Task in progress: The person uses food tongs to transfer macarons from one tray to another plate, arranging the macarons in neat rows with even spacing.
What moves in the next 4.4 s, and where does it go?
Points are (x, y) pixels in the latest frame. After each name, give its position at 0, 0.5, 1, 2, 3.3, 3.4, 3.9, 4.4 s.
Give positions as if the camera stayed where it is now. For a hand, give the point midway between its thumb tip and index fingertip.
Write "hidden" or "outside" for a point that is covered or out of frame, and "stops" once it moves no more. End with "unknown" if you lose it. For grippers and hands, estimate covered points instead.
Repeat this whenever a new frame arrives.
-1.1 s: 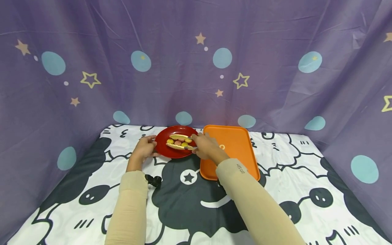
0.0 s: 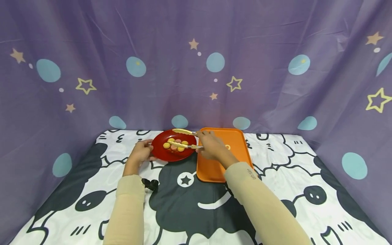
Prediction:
cream-tipped food tongs: (192, 140) (202, 138) (213, 139) (247, 139) (266, 147) stops
right hand: (190, 142) (200, 140) (211, 140) (243, 141) (262, 152) stops

